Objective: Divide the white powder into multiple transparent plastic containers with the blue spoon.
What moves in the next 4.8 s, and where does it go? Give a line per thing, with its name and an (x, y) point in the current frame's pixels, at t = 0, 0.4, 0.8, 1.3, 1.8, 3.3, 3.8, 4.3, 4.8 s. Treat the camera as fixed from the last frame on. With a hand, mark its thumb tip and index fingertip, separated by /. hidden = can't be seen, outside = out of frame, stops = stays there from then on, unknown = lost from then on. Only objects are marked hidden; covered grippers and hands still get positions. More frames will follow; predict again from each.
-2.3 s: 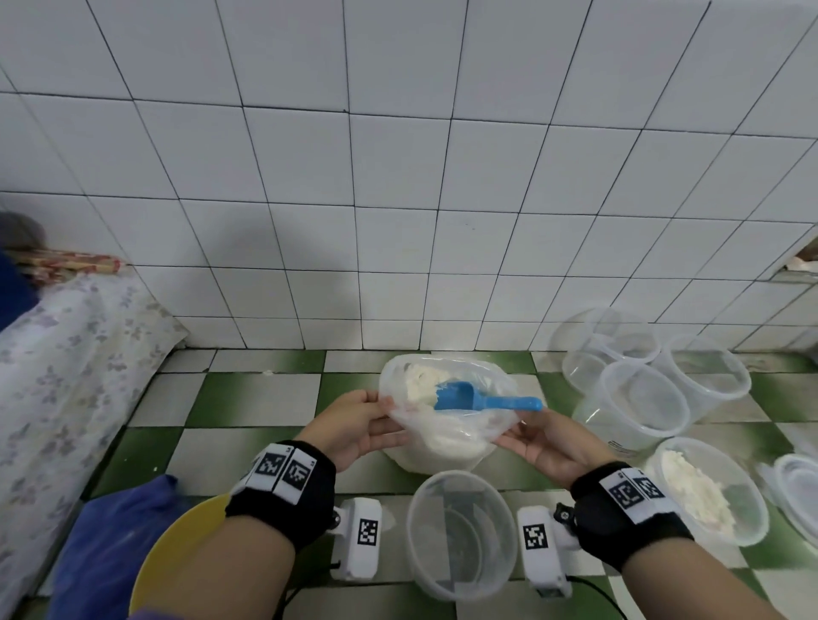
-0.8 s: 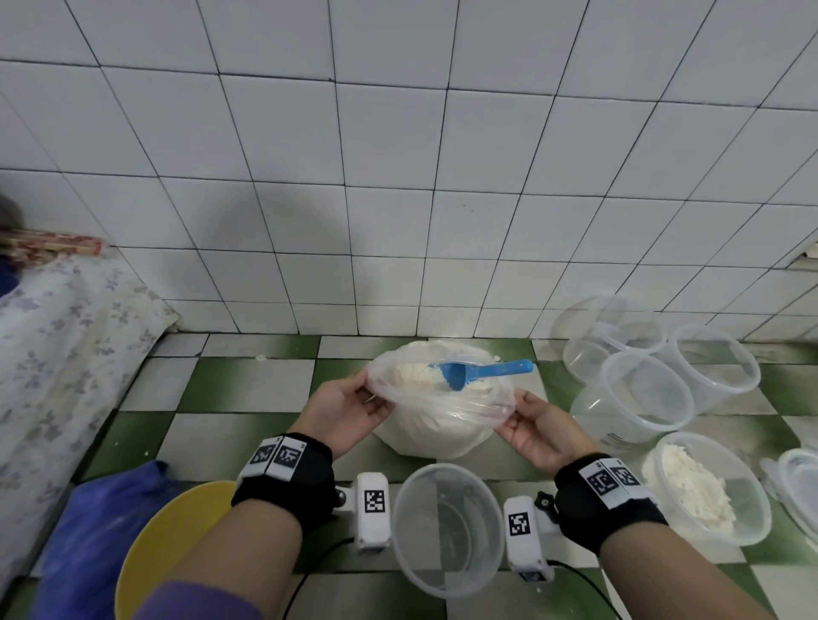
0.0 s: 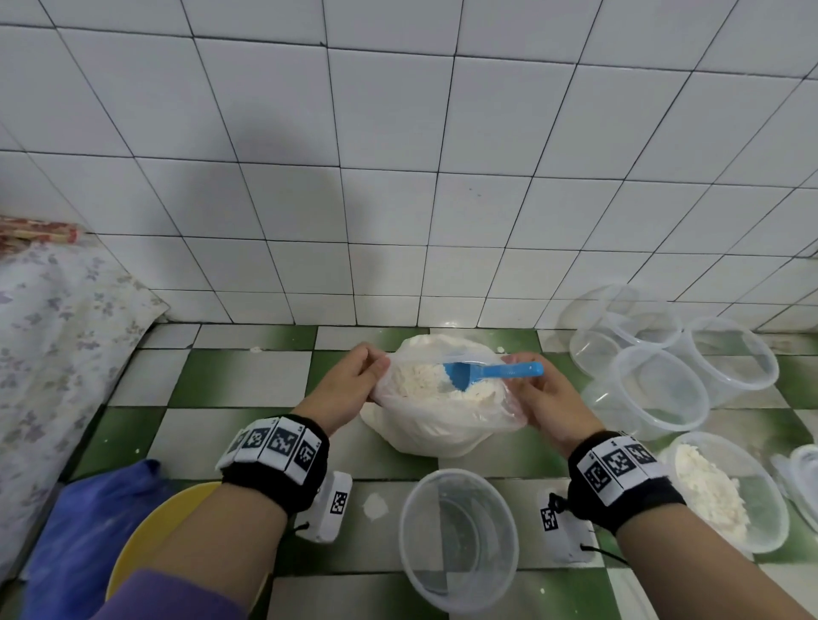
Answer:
plastic bag of white powder: (444, 396) (444, 394) (440, 394) (439, 397) (443, 395) (442, 400) (443, 398) (446, 407) (451, 415)
left hand: (384, 358)/(387, 373) (379, 344)/(396, 352) (379, 349)/(400, 358) (385, 359)/(402, 367) (405, 413)/(391, 379) (410, 375)/(401, 356) (394, 376)/(402, 357) (395, 403)/(408, 375) (402, 417)/(401, 387)
right hand: (503, 376)/(501, 376) (505, 350)/(493, 365) (502, 351)/(487, 358) (489, 382)/(485, 380) (540, 328)/(524, 356) (486, 381)/(499, 389) (487, 384)/(496, 404) (505, 379)/(514, 403) (522, 376)/(530, 404)

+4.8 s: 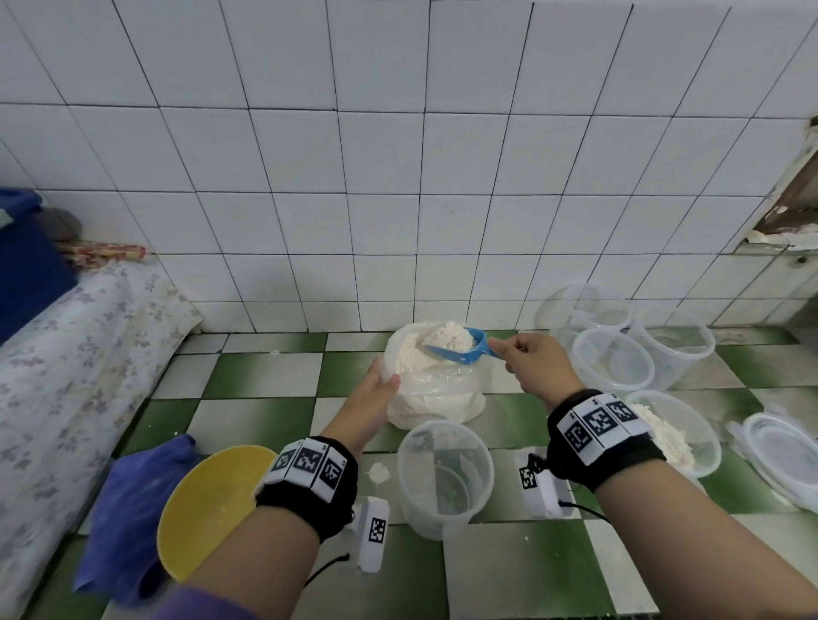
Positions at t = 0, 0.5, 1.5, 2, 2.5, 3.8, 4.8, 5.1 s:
blue plastic scoop: (467, 349) (470, 351) (447, 429) (444, 439) (456, 409) (451, 365) stops
clear round plastic container: (445, 477) (445, 477) (433, 456) stops
left hand: (397, 377)/(396, 357) (416, 425)/(410, 425) (396, 422)/(397, 420) (396, 421)/(396, 422) (395, 420)/(396, 427) (401, 368)/(405, 366) (394, 352)/(397, 365) (393, 350)/(395, 358)
right hand: (492, 342)/(499, 364) (501, 342)/(508, 364) (475, 438)/(471, 430) (492, 441)/(479, 436) (505, 401)/(498, 413) (469, 361)/(482, 378) (470, 358)/(480, 375) (471, 350)/(479, 367)

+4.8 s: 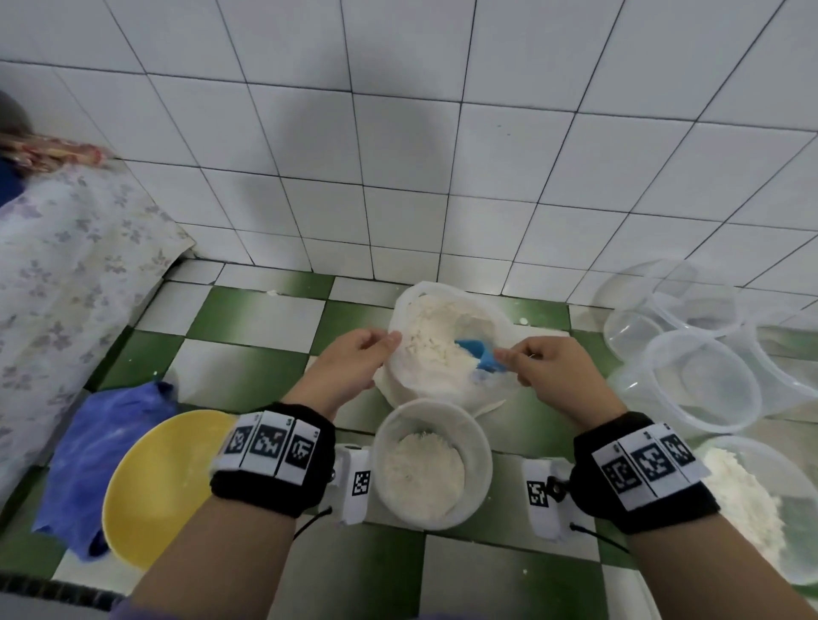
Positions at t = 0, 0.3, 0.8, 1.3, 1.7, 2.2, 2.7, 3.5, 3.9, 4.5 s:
blue plastic scoop: (481, 354) (479, 351) (480, 346) (494, 345) (491, 417) (463, 470) (448, 443) (459, 451) (506, 355) (485, 340)
left hand: (397, 330)/(400, 344) (396, 327)/(398, 335) (397, 329)/(395, 347) (394, 342)/(395, 354) (396, 385)/(392, 390) (399, 422)/(399, 419) (396, 415)/(398, 415) (405, 402)/(395, 408) (400, 336)/(397, 340) (403, 335)/(409, 331)
right hand: (496, 351)/(506, 375) (499, 343)/(505, 366) (515, 335)/(519, 357) (537, 337)/(542, 362) (540, 404)/(550, 431) (492, 453)/(511, 475) (457, 465)/(466, 455) (505, 456)/(492, 458) (564, 366)/(559, 374) (497, 355)/(515, 355)

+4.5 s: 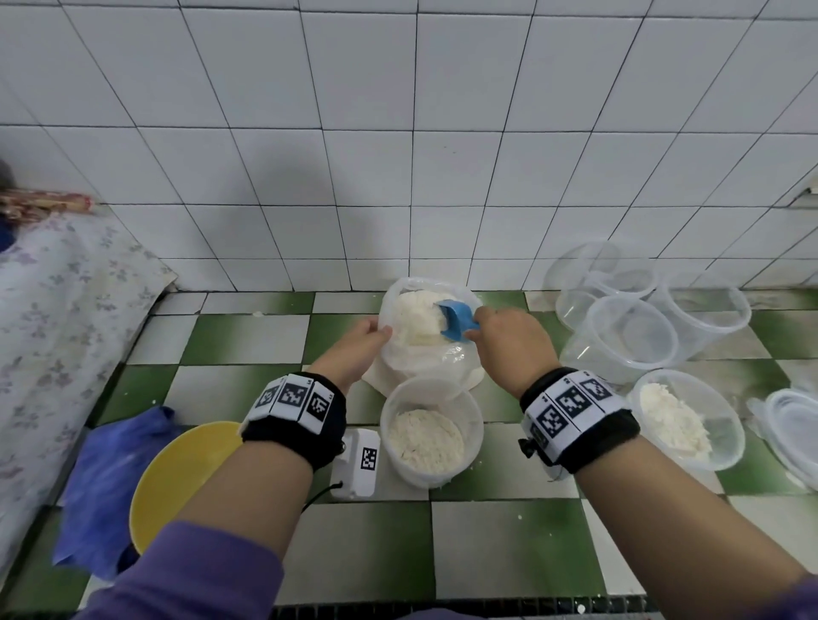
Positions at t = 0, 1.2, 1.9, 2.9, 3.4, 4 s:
blue plastic scoop: (458, 321) (471, 334) (456, 401) (460, 352) (461, 309) (436, 321)
left hand: (388, 327)/(393, 325) (381, 334)/(387, 344) (381, 345)/(387, 351) (382, 338)/(386, 344) (386, 323)/(391, 327) (387, 321)/(394, 323)
right hand: (470, 331)/(484, 331) (511, 333)/(503, 341) (486, 399)/(478, 401) (528, 339)/(502, 342) (489, 323)/(487, 324) (445, 328)/(457, 343)

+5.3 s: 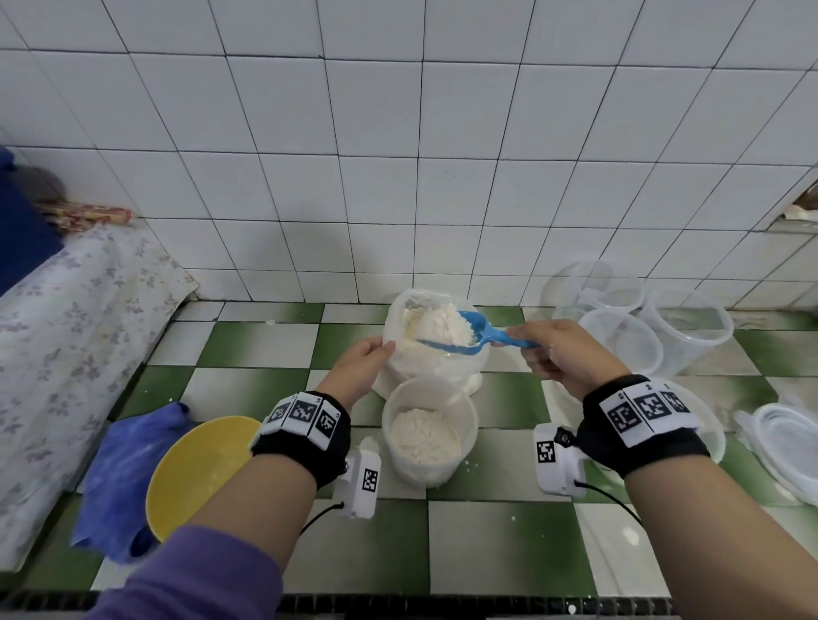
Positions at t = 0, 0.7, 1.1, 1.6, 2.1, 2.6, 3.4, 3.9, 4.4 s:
blue plastic scoop: (473, 334) (451, 397) (448, 403) (454, 373) (466, 312) (450, 330) (442, 339) (443, 341) (456, 335)
right hand: (509, 336)/(499, 351) (490, 396)/(481, 401) (495, 395)/(471, 390) (509, 363)/(491, 367) (492, 320)/(488, 322) (469, 336)/(471, 341) (449, 343)/(465, 352) (453, 338)/(469, 354) (479, 326)/(494, 344)

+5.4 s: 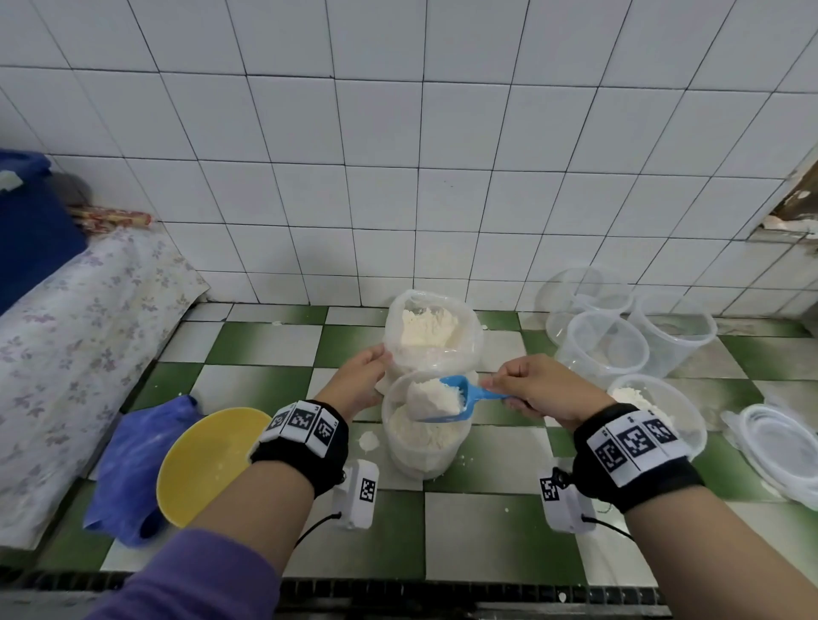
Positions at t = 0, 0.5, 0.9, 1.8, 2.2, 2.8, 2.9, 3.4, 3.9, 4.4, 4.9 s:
blue plastic scoop: (454, 399) (434, 397) (439, 386) (442, 393) (458, 328) (452, 318) (447, 323) (438, 341) (459, 330) (464, 350) (447, 388)
left hand: (393, 357)/(392, 349) (394, 358)/(395, 349) (393, 358)/(395, 349) (391, 354)/(396, 349) (391, 346)/(395, 344) (391, 337)/(398, 343) (391, 336)/(394, 343) (393, 338)/(400, 346) (393, 347)/(402, 348) (390, 354)/(395, 350) (391, 357)/(395, 351)
right hand: (479, 385)/(500, 401) (457, 401)/(459, 400) (466, 384)/(465, 390) (460, 382)/(460, 389) (504, 322)/(499, 330) (466, 324)/(472, 328) (460, 329)/(467, 335) (450, 338)/(458, 353) (482, 327)/(491, 339) (500, 349)/(499, 358) (472, 388)/(478, 397)

